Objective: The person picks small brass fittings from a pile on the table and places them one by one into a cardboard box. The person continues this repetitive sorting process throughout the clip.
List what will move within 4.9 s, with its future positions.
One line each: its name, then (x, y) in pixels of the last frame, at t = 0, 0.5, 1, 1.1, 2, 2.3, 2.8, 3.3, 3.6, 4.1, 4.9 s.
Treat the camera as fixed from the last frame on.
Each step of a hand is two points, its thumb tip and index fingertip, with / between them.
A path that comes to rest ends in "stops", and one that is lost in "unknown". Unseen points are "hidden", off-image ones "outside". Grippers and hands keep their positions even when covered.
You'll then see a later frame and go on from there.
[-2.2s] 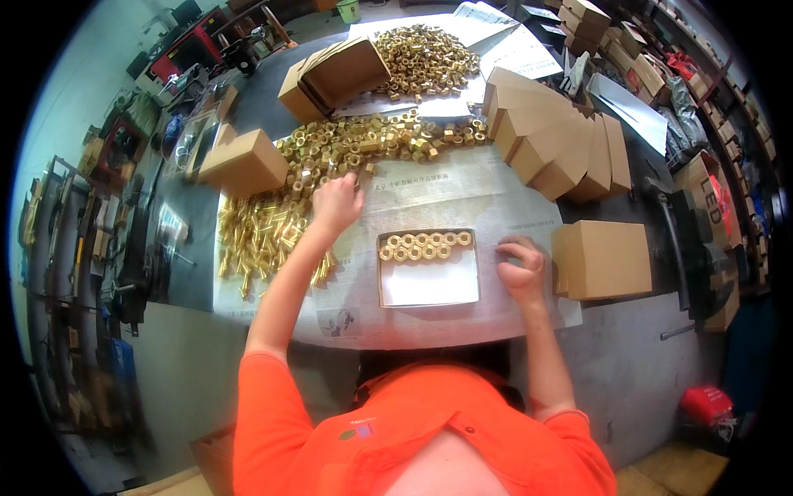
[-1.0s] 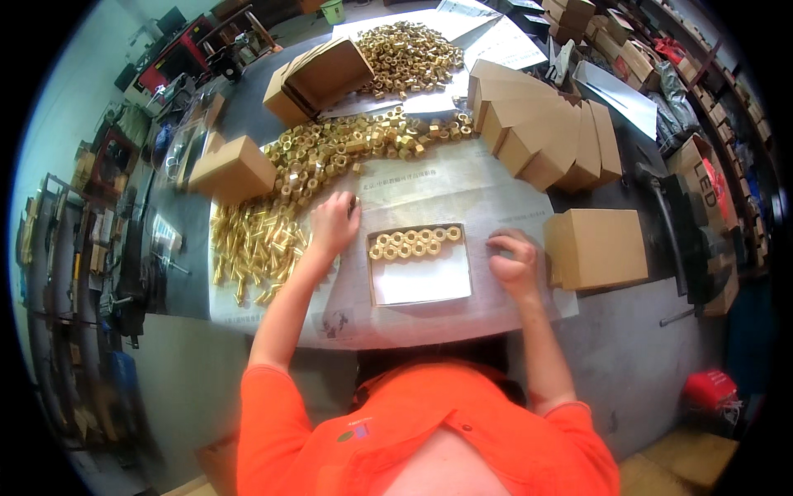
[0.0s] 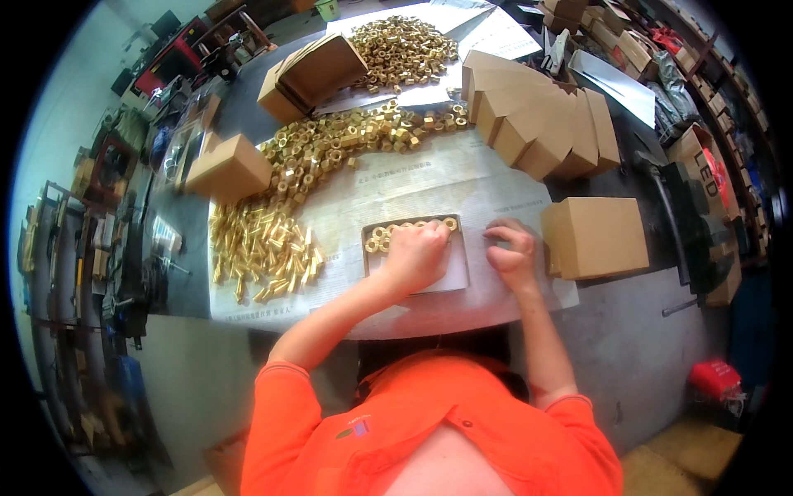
brass hex nut: hidden (357, 157) (350, 170) (349, 170) (452, 244) stops
brass hex nut: hidden hidden hidden hidden hidden hidden hidden (373, 127) (369, 144) (426, 256) (436, 249)
left hand: (447, 245)/(439, 241) (367, 168)/(359, 160) (354, 176)/(346, 174) (354, 177)/(345, 176) (451, 257)/(441, 256) (452, 257)/(445, 253) (368, 184)/(365, 176) (376, 137)/(366, 124) (374, 153)/(361, 151) (435, 268)/(418, 261) (433, 265)/(432, 257)

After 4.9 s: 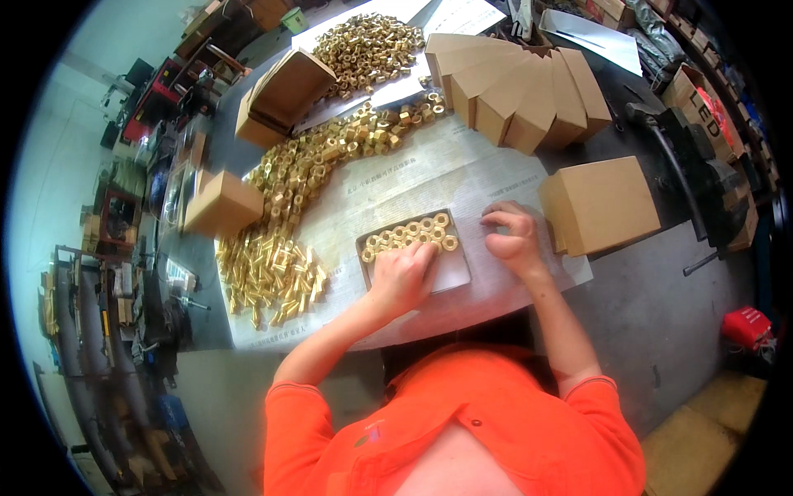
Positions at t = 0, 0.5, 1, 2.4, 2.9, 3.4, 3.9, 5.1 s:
brass hex nut: hidden hidden (363, 148) (364, 196) (363, 197) (387, 259) (419, 252) (421, 252)
left hand: (434, 262)/(432, 255) (410, 230)/(407, 222) (366, 156)/(357, 155) (371, 202)/(364, 199) (369, 200)/(363, 199) (392, 264)/(390, 256) (428, 262)/(420, 257) (373, 130)/(365, 131)

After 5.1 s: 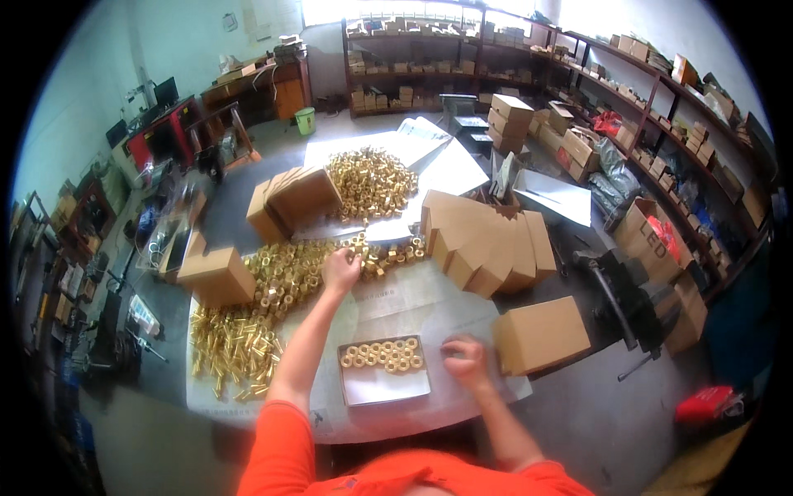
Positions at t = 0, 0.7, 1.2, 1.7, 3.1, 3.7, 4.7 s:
brass hex nut: (356, 254) (348, 296) (345, 302) (345, 313) (379, 368) stops
brass hex nut: hidden hidden hidden hidden hidden (353, 271) (366, 368)
left hand: (360, 257)/(353, 256) (355, 287)/(352, 298) (348, 299)/(340, 301) (349, 317)/(341, 316) (366, 328)/(360, 328) (358, 275)/(353, 273) (368, 378)/(361, 375)

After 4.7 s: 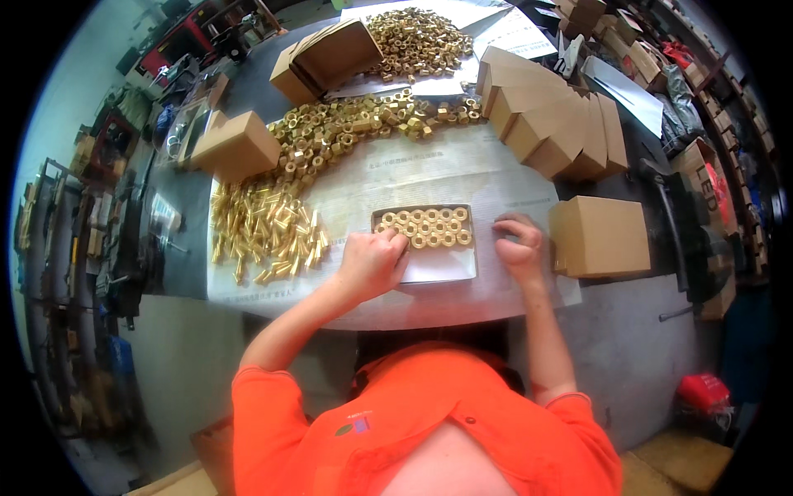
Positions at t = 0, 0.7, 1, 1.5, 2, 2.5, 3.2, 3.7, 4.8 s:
brass hex nut: hidden hidden (388, 131) (380, 140) (390, 247) stops
brass hex nut: hidden hidden hidden hidden hidden hidden (333, 139) (348, 174) (358, 224)
left hand: (406, 253)/(398, 250) (379, 157)/(374, 148) (390, 140)/(385, 133) (381, 147)/(377, 149) (391, 256)/(390, 251) (390, 256)/(390, 249) (340, 157)/(333, 148) (338, 195)/(342, 189) (354, 234)/(353, 227)

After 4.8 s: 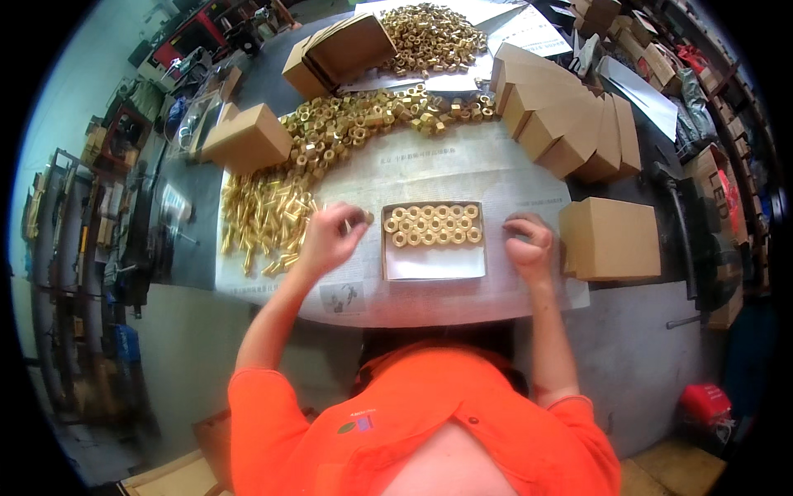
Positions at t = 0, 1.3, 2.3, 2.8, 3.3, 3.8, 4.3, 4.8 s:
brass hex nut: (368, 218) (391, 254) stops
brass hex nut: hidden hidden (363, 134) (375, 214) (409, 253) stops
left hand: (363, 228)/(363, 221) (393, 260)/(389, 255) (369, 145)/(357, 139) (388, 218)/(369, 221) (419, 265)/(406, 259) (407, 259)/(401, 257) (334, 180)/(341, 172) (366, 147)/(356, 145)

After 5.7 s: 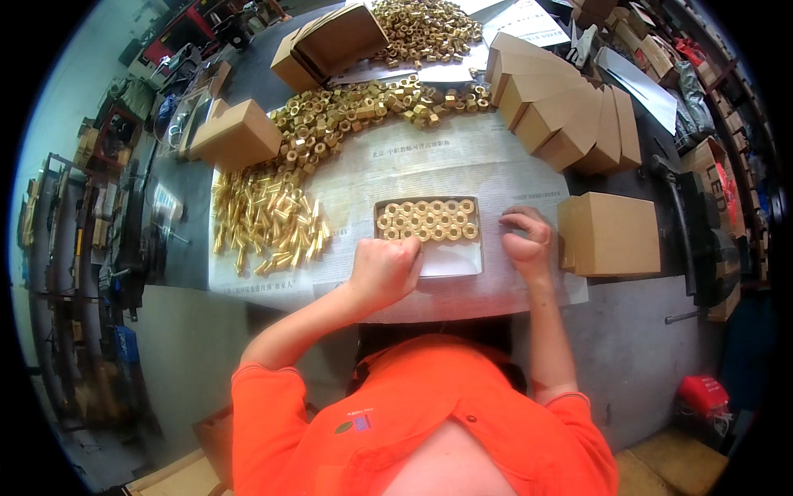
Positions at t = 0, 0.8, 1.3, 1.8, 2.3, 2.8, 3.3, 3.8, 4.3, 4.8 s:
brass hex nut: hidden hidden (336, 136) (358, 185) (357, 179) (379, 225) (430, 245) stops
brass hex nut: hidden hidden hidden hidden hidden hidden hidden (337, 148) (355, 172) (357, 167)
left hand: (418, 254)/(407, 259) (331, 161)/(331, 152) (339, 143)/(327, 142) (356, 173)/(354, 186) (359, 187)/(351, 180) (387, 230)/(386, 219) (430, 256)/(423, 251) (339, 156)/(333, 147) (362, 170)/(357, 173) (360, 176)/(353, 167)

